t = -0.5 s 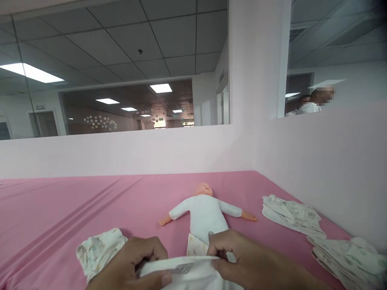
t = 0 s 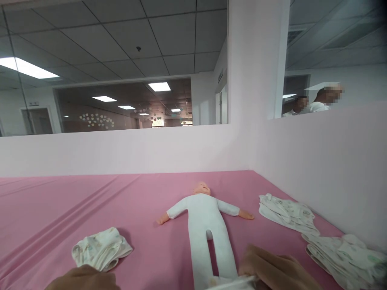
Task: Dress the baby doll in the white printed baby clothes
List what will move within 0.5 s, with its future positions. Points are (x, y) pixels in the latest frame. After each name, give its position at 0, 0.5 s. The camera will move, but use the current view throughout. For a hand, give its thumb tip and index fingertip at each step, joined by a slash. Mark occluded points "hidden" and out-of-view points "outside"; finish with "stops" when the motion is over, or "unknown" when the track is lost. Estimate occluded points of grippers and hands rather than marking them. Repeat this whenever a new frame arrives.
white printed baby shirt: (181, 262) (175, 252)

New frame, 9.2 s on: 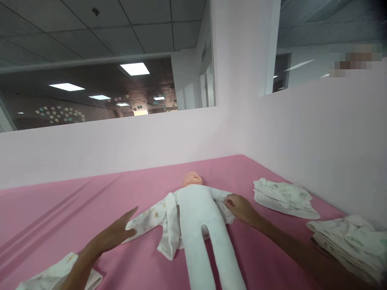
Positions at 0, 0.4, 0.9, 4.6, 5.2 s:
white printed baby shirt: (169, 222) (171, 220) (170, 211) (187, 214) (186, 214)
baby doll with white body: (199, 212) (199, 212) (194, 210) (191, 219) (191, 219)
left hand: (133, 230)/(136, 207) (209, 190)/(212, 183) (225, 199)/(222, 191) (166, 228)/(167, 234) (191, 231)/(194, 228)
right hand: (226, 202)/(228, 208) (234, 217)/(240, 219) (246, 211)/(245, 215) unknown

